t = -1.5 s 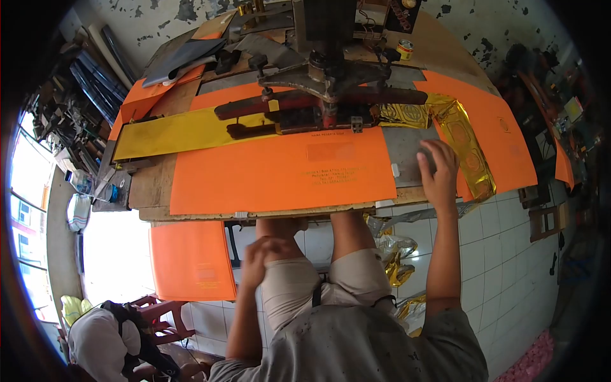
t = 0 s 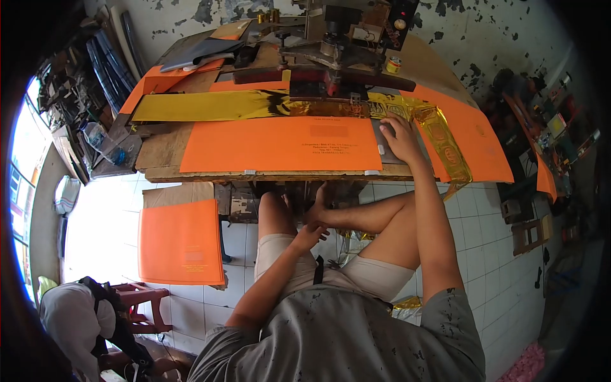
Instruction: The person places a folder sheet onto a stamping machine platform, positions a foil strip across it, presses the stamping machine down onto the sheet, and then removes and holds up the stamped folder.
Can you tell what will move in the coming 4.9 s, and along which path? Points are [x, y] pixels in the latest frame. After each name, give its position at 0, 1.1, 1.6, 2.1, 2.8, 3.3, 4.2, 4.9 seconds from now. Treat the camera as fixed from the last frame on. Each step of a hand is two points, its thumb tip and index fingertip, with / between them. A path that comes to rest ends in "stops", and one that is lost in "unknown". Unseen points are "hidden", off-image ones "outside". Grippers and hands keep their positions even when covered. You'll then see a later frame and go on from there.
gold foil strip: [368, 106] [359, 108] [339, 115] [325, 177] [323, 200] [325, 201] [197, 244] [245, 220]
left hand: [323, 227]/[327, 226] [324, 228]/[328, 226] [327, 226]/[330, 224] [348, 212]/[353, 185] [340, 225]/[348, 214] [341, 228]/[347, 212] [134, 263]/[139, 248] [189, 225]/[199, 236]
right hand: [383, 127]/[384, 121] [391, 125]/[390, 112] [397, 140]/[395, 132] [394, 222]/[393, 210] [367, 239]/[372, 229] [367, 228]/[371, 220] [399, 191]/[412, 176] [400, 175]/[406, 162]

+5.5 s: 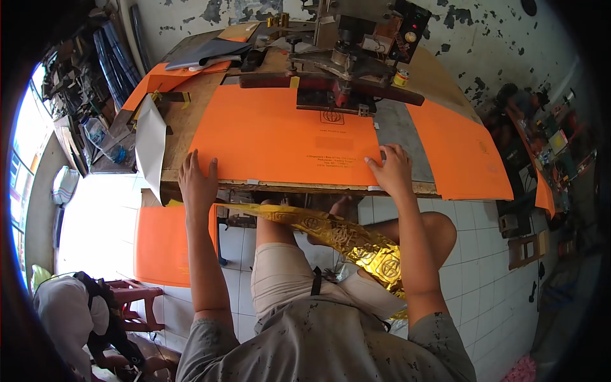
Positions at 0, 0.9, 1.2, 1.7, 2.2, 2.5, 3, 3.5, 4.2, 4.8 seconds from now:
orange folder sheet: [286, 134] [288, 132] [289, 190] [289, 199] [290, 206] [290, 205] [291, 207] [290, 207] [293, 210] [318, 87]
left hand: [213, 161]/[195, 150] [181, 132]/[170, 122] [179, 226]/[165, 202] [191, 242]/[180, 221] [185, 244]/[174, 222] [182, 244]/[172, 222] [181, 242]/[171, 219] [182, 241]/[171, 217] [182, 211]/[188, 204] [133, 97]/[137, 83]
right hand: [368, 159]/[381, 150] [383, 146]/[386, 139] [385, 225]/[384, 208] [381, 238]/[385, 205] [384, 244]/[389, 209] [382, 246]/[387, 210] [380, 248]/[387, 214] [378, 249]/[386, 214] [386, 210]/[387, 192] [475, 116]/[485, 87]

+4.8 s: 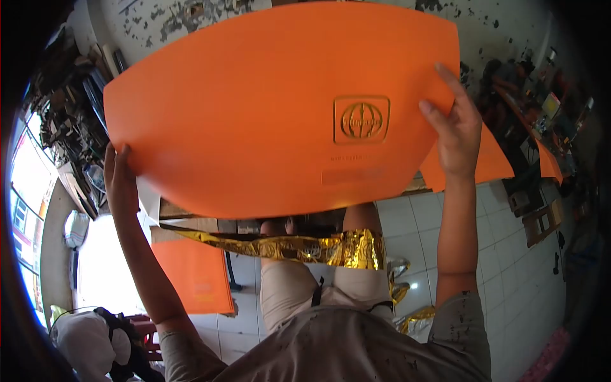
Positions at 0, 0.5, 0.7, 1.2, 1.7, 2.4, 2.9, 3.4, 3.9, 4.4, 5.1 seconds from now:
orange folder sheet: [282, 110] [270, 22] [275, 16] [274, 17] [278, 16] [283, 26] [293, 27] [319, 38] [400, 121] [443, 150] [450, 146]
left hand: [122, 148]/[124, 135] [104, 42]/[113, 36] [107, 35]/[117, 33] [108, 33]/[117, 30] [118, 33]/[126, 31] [124, 36]/[132, 34] [134, 33]/[142, 32] [164, 27]/[170, 29] [315, 78]/[307, 67] [387, 169]/[383, 148] [288, 230]/[272, 208]
right hand: [426, 101]/[432, 68] outside outside outside outside outside outside [468, 12]/outside [492, 73]/[486, 63] [456, 143]/[461, 131] [463, 149]/[473, 141]

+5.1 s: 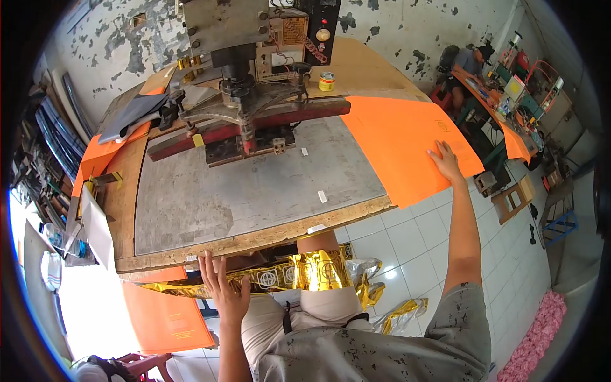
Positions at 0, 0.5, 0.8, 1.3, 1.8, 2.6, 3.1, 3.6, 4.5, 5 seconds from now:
right hand: [429, 152]/[439, 140] [377, 180]/[382, 155] [384, 176]/[386, 155] [368, 202]/[365, 185] [359, 221]/[364, 200] stops

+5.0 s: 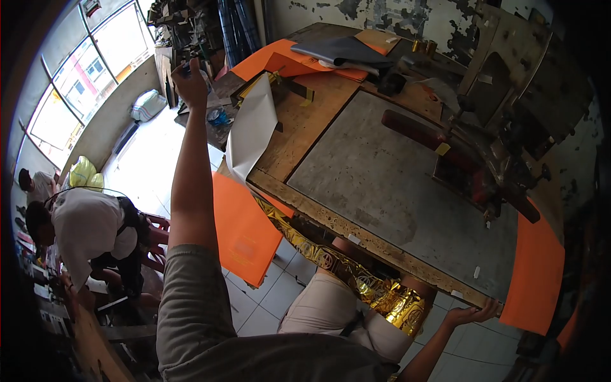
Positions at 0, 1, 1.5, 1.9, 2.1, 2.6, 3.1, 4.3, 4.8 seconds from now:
orange folder sheet: [243, 229] [243, 229] [243, 229] [243, 229] [243, 229] [243, 229] [243, 229] [242, 229] [226, 227]
left hand: [195, 59]/[183, 66] [197, 58]/[183, 67] [192, 63]/[187, 63] [195, 63]/[187, 64] [197, 64]/[189, 61] [194, 177]/[188, 180] [272, 256]/[263, 246] [232, 244]/[236, 244] [195, 243]/[196, 240]
right hand: [476, 309]/[493, 298] [476, 309]/[493, 298] [476, 310]/[492, 298] [477, 309]/[492, 299] [477, 309]/[491, 299] [477, 310]/[489, 299] [476, 308]/[489, 299] [440, 237]/[447, 228] [436, 227]/[445, 223]

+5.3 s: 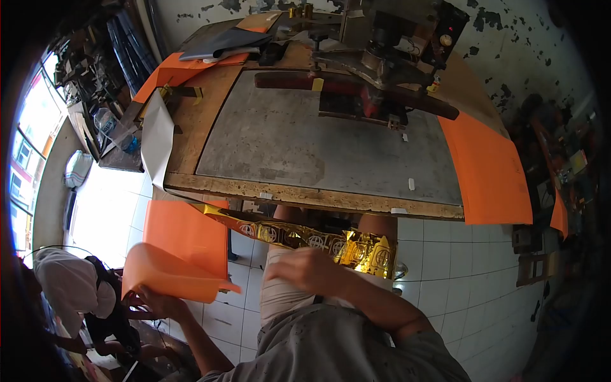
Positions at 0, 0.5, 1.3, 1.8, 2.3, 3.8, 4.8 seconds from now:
orange folder sheet: [170, 269] [194, 283] [303, 165] [313, 211] [310, 152] stops
left hand: [143, 285]/[139, 279] [186, 308]/[188, 294] [193, 251]/[190, 233] [195, 222]/[181, 197] [206, 191]/[203, 192] [245, 194]/[252, 183] [255, 193]/[257, 176]
right hand: [279, 280]/[276, 273] [219, 310]/[192, 282] [437, 205]/[430, 184] [416, 235]/[414, 211] [425, 208]/[430, 202] [406, 211]/[401, 201] [411, 210]/[405, 197]

